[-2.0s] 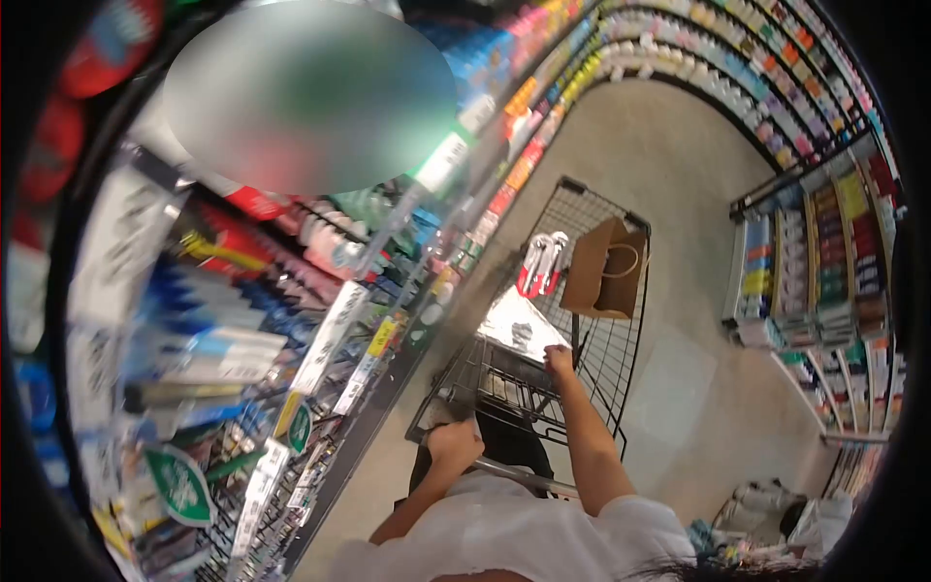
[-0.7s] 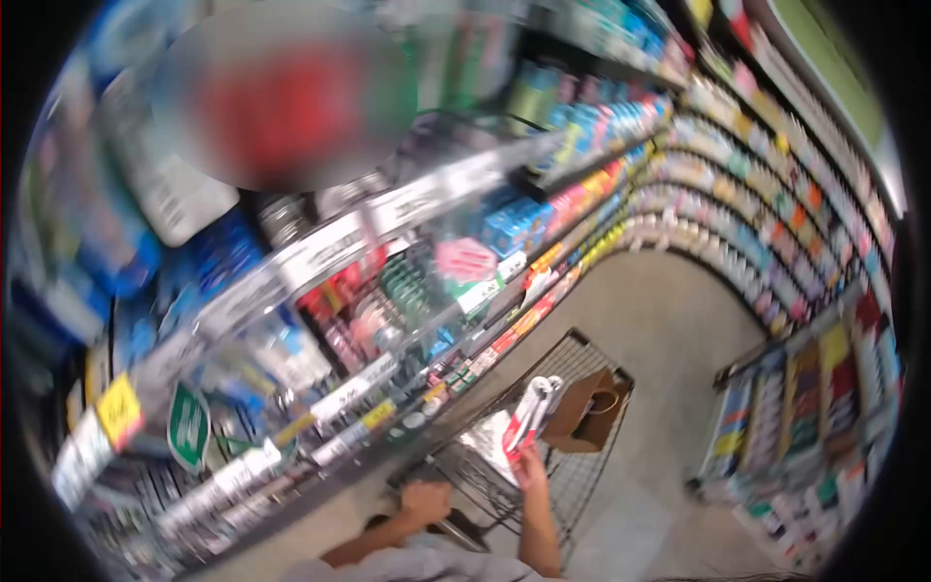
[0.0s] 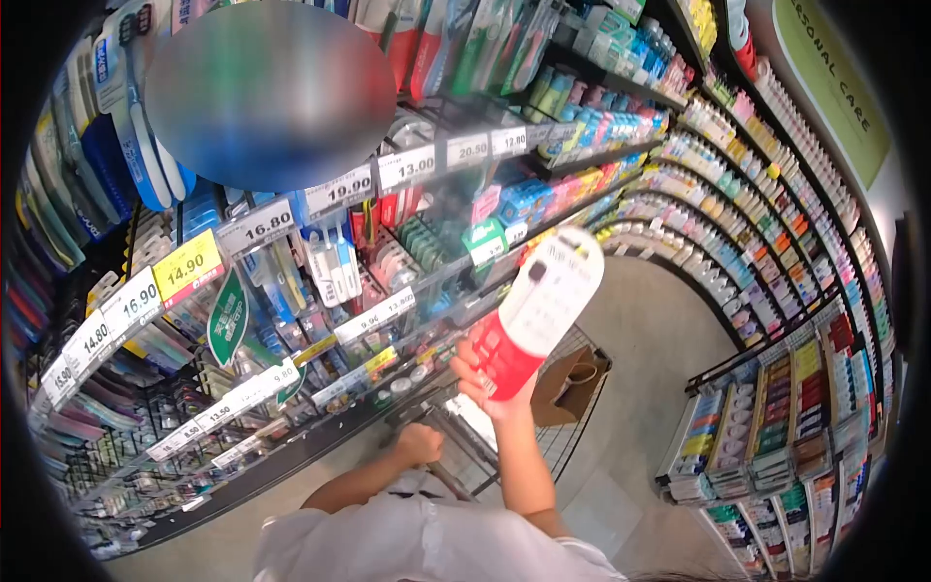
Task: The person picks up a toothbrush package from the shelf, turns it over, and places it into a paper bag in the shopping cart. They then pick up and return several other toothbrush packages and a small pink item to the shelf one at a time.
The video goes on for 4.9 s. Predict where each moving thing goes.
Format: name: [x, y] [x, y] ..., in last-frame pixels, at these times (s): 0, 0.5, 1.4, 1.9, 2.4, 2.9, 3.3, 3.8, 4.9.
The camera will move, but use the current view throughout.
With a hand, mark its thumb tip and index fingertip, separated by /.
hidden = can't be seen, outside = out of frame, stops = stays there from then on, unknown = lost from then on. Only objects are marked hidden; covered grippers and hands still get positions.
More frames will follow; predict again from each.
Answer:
red and white toothbrush pack: [535, 313] [529, 273] [448, 208] [446, 214] [439, 215] [454, 208] [448, 213] [423, 202] hidden
right hand: [519, 336]/[479, 334] [510, 306]/[462, 314] [459, 228]/[460, 240] [454, 228]/[470, 235] [442, 228]/[460, 231] [462, 228]/[465, 235] [457, 224]/[461, 231] [433, 229]/[445, 230] [507, 381]/[522, 395]

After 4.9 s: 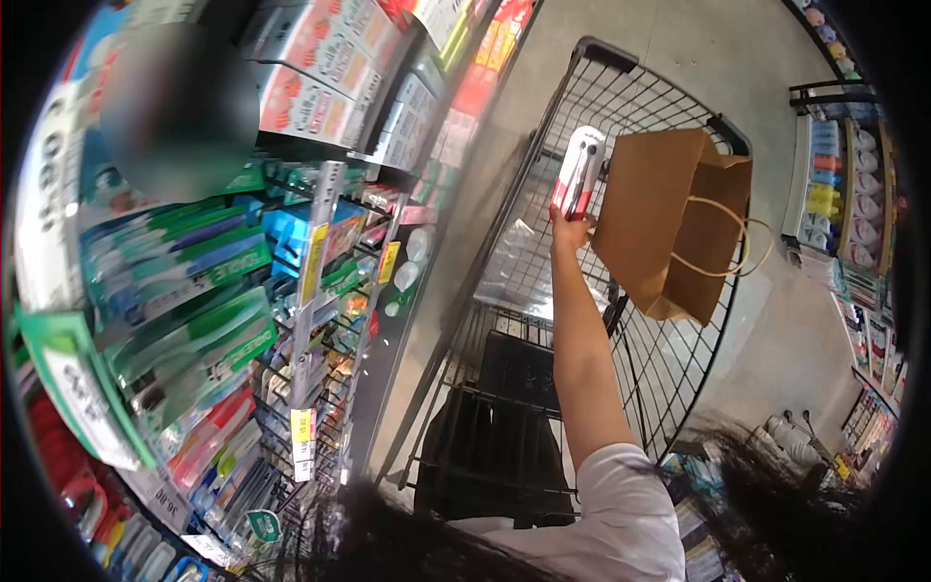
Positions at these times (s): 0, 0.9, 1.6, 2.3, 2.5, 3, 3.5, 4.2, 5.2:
red and white toothbrush pack: [579, 175] [578, 283] hidden [50, 433] hidden hidden hidden hidden hidden
brown paper bag: [671, 221] [671, 221] [671, 221] [671, 221] [671, 221] [671, 221] [673, 212] [601, 366] [595, 351]
left hand: [431, 526]/[432, 525] [444, 515]/[436, 507] [452, 521]/[441, 509] [443, 539]/[433, 529] [441, 540]/[434, 528] [444, 541]/[433, 530] [440, 537]/[438, 536] [444, 533]/[441, 532] [438, 530]/[440, 523]
right hand: [552, 208]/[590, 219] [577, 321]/[575, 307] outside outside [308, 558]/[306, 543] [736, 316]/[773, 309] [721, 224]/[713, 235] [625, 405]/[634, 405] [557, 299]/[567, 285]

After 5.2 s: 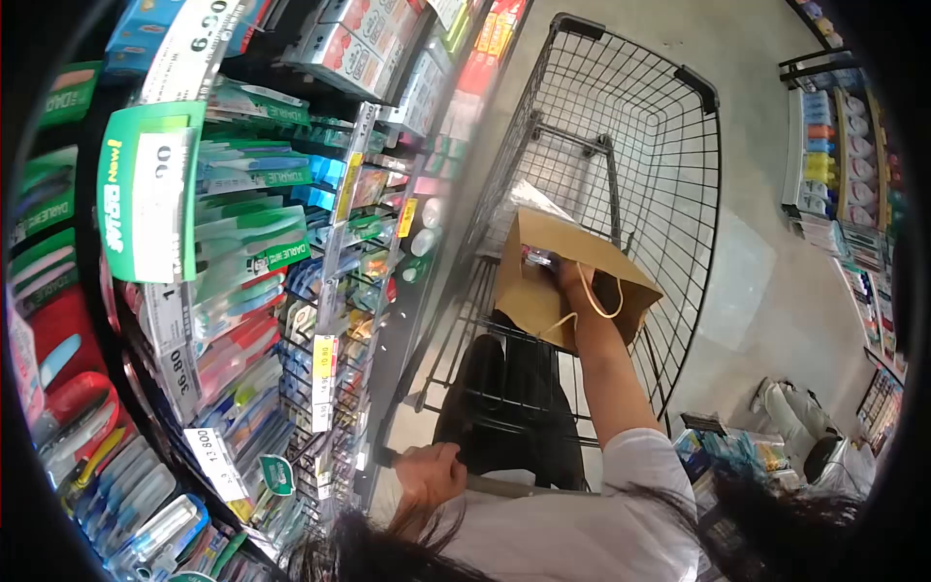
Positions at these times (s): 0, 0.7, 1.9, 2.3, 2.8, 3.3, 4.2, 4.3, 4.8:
bunch of pink, white and green toothbrush packs: hidden [552, 250] [551, 245] [561, 250] [623, 411] [359, 546] hidden hidden hidden
left hand: [453, 461]/[455, 452] [454, 452]/[456, 442] [458, 441]/[461, 430] [459, 440]/[459, 433] [468, 449]/[456, 441] [362, 534]/[425, 515] outside unknown
right hand: [559, 248]/[568, 236] [565, 260]/[575, 232] [566, 239]/[570, 215] [588, 265]/[581, 230] [615, 472]/[629, 360] outside/[316, 479] unknown

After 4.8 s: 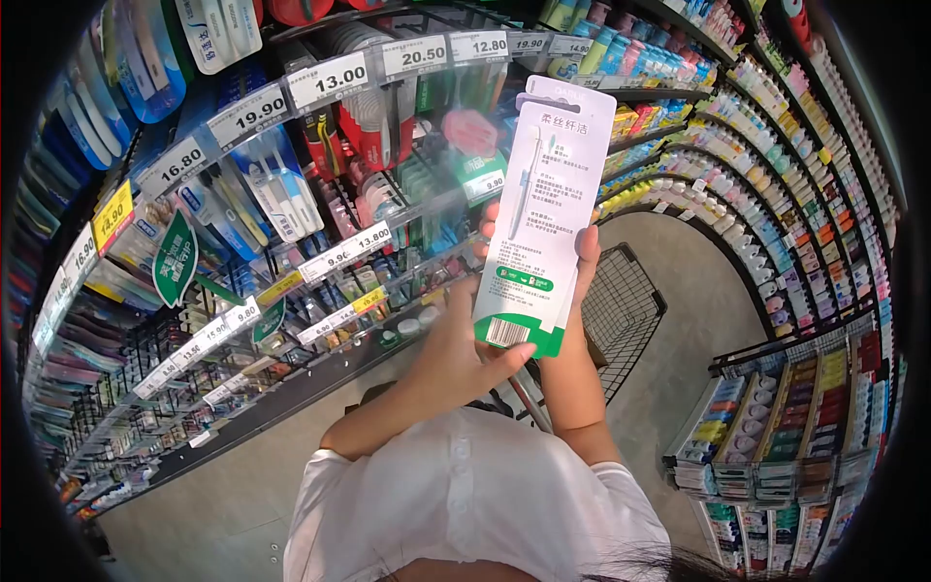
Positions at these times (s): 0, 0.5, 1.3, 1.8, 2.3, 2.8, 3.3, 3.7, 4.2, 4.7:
bunch of pink, white and green toothbrush packs: [541, 218] [551, 210] [509, 214] [534, 210] [477, 123] [460, 107] [456, 107] [442, 115] [430, 94] [441, 94]
left hand: [528, 347]/[494, 285] [548, 354]/[493, 268] [500, 310]/[495, 274] [533, 295]/[528, 279] [504, 330]/[496, 329] [501, 333]/[493, 332] [497, 335]/[489, 334] stops
right hand: [598, 228]/[513, 182] [609, 226]/[515, 182] [481, 226]/[533, 190] [540, 210]/[541, 194] [480, 129]/[485, 112] [469, 114]/[476, 99] [457, 107]/[465, 97] [462, 123]/[461, 113] [464, 108]/[448, 108] [460, 131]/[469, 113]

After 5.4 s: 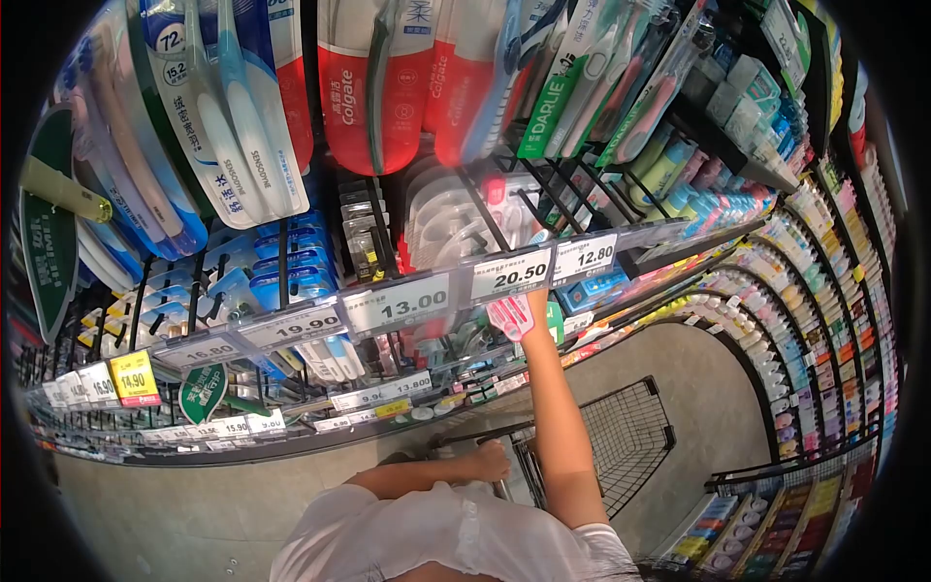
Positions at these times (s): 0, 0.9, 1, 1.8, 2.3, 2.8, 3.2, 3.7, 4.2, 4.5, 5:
brown paper bag: hidden [569, 467] [567, 469] [562, 472] [538, 472] stops
bunch of purple and green toothbrush packs: hidden hidden hidden [531, 467] [531, 467] [533, 466] [531, 466] [544, 464] [590, 471] [608, 402] [579, 311]
left hand: [505, 473]/[496, 467] [494, 480]/[484, 477] [493, 481]/[483, 478] [483, 480]/[482, 478] [482, 478]/[485, 474] [490, 475]/[494, 470] [490, 475]/[495, 469] [492, 473]/[495, 468] [492, 479]/[489, 475] [486, 481]/[480, 477] [484, 482]/[480, 478]
right hand: [501, 264]/[506, 251] [566, 459]/[565, 459] [564, 483]/[563, 481] [569, 500]/[566, 501] [534, 469]/[540, 462] [533, 474]/[540, 465] [533, 473]/[542, 463] [545, 472]/[556, 460] [577, 483]/[588, 469] [606, 421]/[623, 394] [584, 314]/[601, 276]

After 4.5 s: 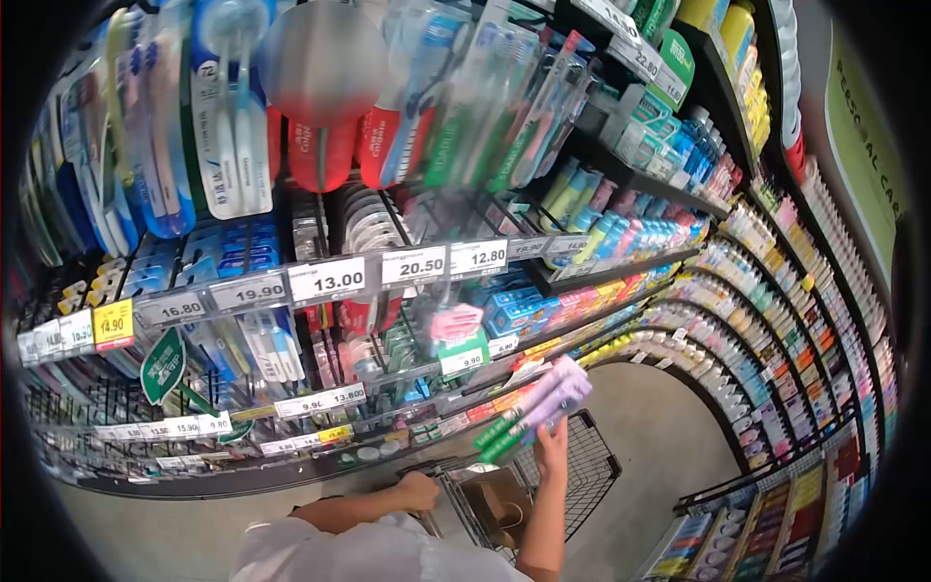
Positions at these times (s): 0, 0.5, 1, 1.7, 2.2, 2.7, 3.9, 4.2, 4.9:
bunch of purple and green toothbrush packs: [534, 409] [491, 319] [491, 314] [486, 303] [488, 303] [484, 297] [473, 281] [481, 266] [443, 241]
right hand: [534, 427]/[551, 404] [496, 322]/[513, 291] [503, 308]/[515, 279] [506, 303]/[511, 274] [515, 298]/[520, 273] [508, 295]/[512, 279] [492, 288]/[520, 262] [482, 287]/[514, 260] [484, 315]/[503, 295]

